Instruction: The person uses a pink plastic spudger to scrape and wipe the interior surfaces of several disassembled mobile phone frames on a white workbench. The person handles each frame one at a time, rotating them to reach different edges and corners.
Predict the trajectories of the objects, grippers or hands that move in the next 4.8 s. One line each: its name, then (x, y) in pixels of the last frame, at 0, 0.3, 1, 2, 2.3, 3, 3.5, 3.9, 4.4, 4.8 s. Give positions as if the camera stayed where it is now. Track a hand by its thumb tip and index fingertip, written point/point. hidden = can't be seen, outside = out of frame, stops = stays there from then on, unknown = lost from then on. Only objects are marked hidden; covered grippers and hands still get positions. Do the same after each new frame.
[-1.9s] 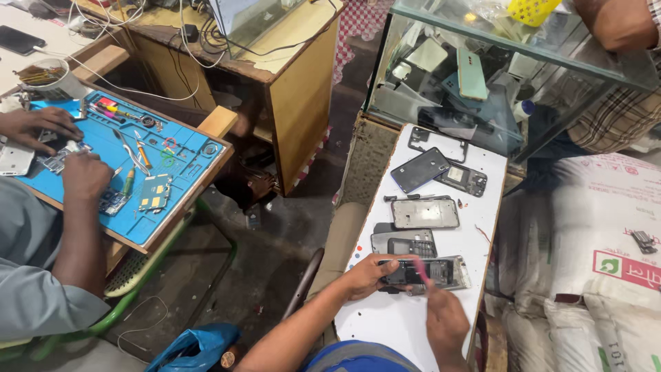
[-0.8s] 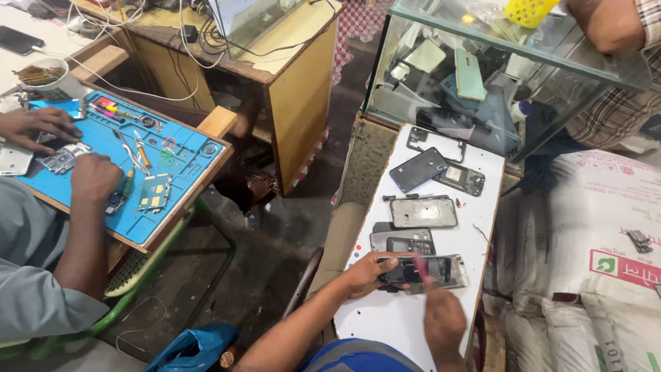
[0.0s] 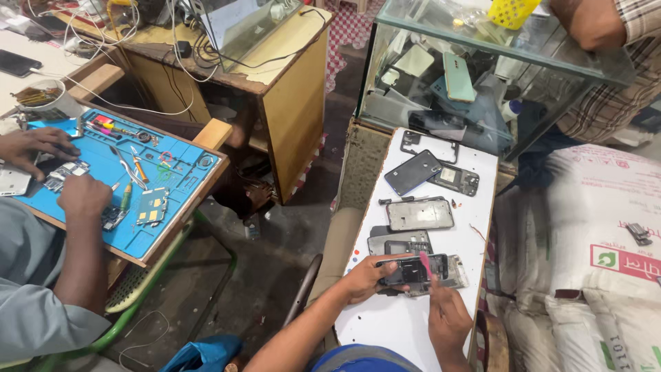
pink plastic brush-like spudger: (427, 267) (427, 266) (407, 272) (413, 272) (414, 269) (421, 268) (420, 268) (417, 269) (419, 271) (425, 264)

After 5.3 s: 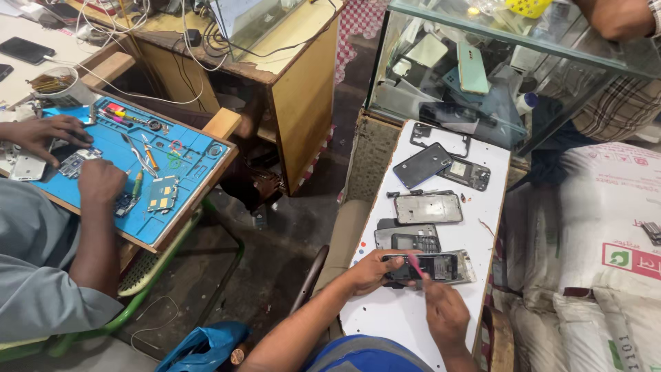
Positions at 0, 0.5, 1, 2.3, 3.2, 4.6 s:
pink plastic brush-like spudger: (417, 267) (423, 264) (417, 267) (425, 264) (432, 262) (415, 267)
right hand: (426, 288)/(424, 276) (428, 288)/(427, 276) (426, 289)/(426, 275) (433, 288)/(432, 272) (436, 285)/(438, 269) (429, 287)/(428, 272)

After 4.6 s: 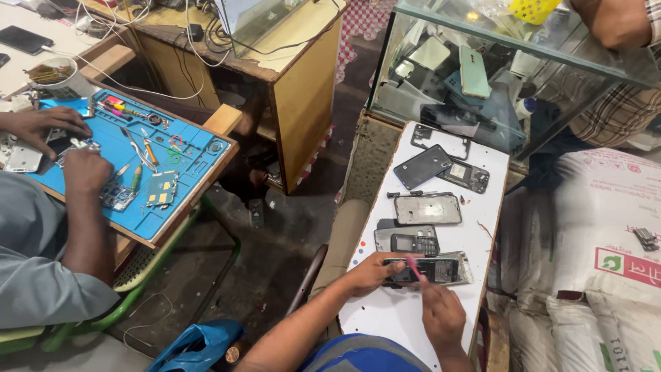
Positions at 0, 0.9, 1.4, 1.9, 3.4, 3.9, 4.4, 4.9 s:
pink plastic brush-like spudger: (415, 270) (430, 267) (425, 267) (406, 272) (414, 265) (421, 268) (431, 275) (432, 274)
left hand: (404, 263)/(420, 258) (401, 262)/(419, 258) (400, 259)/(421, 259) (394, 249)/(419, 261) (394, 251)/(414, 260) (398, 250)/(415, 264) (391, 265)/(408, 273) (388, 260)/(406, 270)
right hand: (429, 290)/(428, 275) (431, 288)/(431, 274) (432, 291)/(431, 274) (421, 295)/(418, 277) (423, 285)/(424, 280) (428, 287)/(428, 277) (430, 294)/(430, 298) (433, 294)/(434, 286)

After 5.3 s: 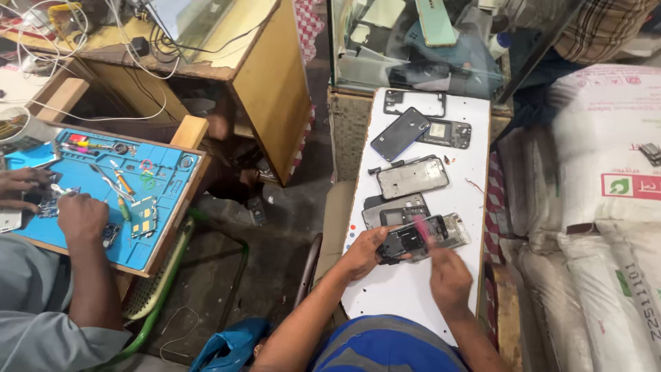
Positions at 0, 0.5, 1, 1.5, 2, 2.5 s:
pink plastic brush-like spudger: (424, 231) (430, 224) (414, 233) (402, 235) (406, 233) (421, 227)

